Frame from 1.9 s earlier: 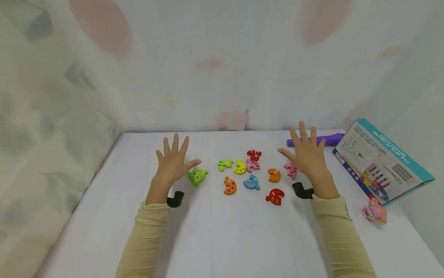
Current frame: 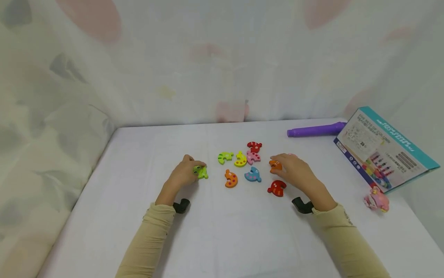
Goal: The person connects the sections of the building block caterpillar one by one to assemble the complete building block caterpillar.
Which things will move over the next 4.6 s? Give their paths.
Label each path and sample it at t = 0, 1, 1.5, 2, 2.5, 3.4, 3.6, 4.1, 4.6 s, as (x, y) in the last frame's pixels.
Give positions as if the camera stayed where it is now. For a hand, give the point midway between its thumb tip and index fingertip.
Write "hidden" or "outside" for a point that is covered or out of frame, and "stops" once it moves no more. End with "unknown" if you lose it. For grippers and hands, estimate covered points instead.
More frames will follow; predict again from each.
large red striped caterpillar block: (277, 188) (271, 195) (263, 200) (252, 204) (233, 201) (204, 187) stops
right hand: (268, 167) (263, 191) (258, 204) (246, 211) (226, 204) (199, 190) stops

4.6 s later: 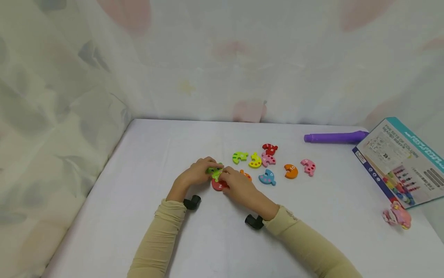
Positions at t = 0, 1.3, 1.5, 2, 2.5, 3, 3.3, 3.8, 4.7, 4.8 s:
orange spotted caterpillar block: (246, 176) (245, 182) (244, 182) (236, 185) (231, 188) stops
right hand: (216, 187) (237, 184) (236, 184) (228, 187) (222, 189) (221, 190) (222, 188) (246, 164) (278, 162) (278, 162)

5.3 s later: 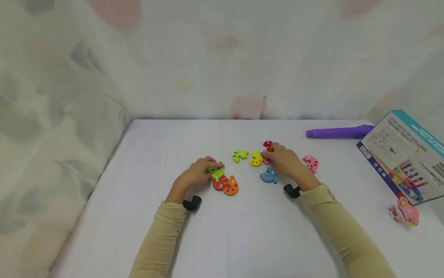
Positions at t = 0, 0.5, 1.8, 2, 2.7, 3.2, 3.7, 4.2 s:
pink spotted caterpillar block: (267, 159) (270, 161) (233, 175) stops
right hand: (262, 160) (267, 162) (228, 176) (228, 176) (230, 179) (237, 165) (234, 157) (234, 159)

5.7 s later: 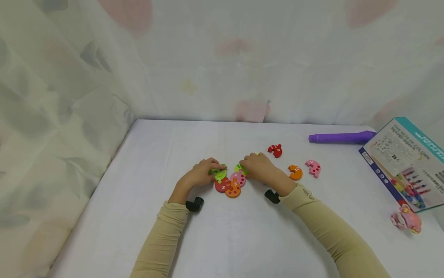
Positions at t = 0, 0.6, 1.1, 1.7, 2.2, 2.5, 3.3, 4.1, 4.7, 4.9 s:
blue caterpillar block: (271, 176) (271, 176) (271, 176) (269, 179) (256, 177) stops
right hand: (238, 172) (257, 163) (265, 168) (263, 181) (251, 178) (248, 176) (247, 176) (254, 161) stops

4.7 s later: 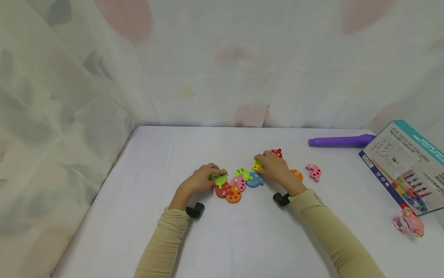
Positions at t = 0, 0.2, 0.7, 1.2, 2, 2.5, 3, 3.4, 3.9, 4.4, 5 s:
yellow spotted caterpillar block: (257, 165) (259, 166) (266, 177) (264, 183) stops
small red striped caterpillar block: (277, 153) (277, 153) (277, 153) (277, 153) (277, 153) (274, 157) (274, 155) (274, 156) (268, 170) (267, 174) (266, 174)
right hand: (251, 166) (252, 167) (258, 179) (257, 185) (256, 184) (267, 161) (269, 157) (269, 158) (262, 172) (260, 175) (264, 174)

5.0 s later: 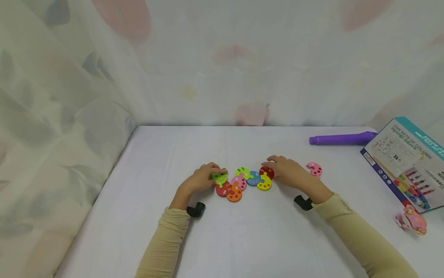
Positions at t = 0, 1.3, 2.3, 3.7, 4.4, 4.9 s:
small pink spotted caterpillar block: (315, 169) (315, 166) (285, 160) (271, 165) stops
orange caterpillar tail block: (296, 176) (296, 176) (296, 176) (294, 173) (294, 174) (283, 169)
right hand: (264, 173) (307, 166) (277, 162) (282, 167) (286, 175) (276, 170)

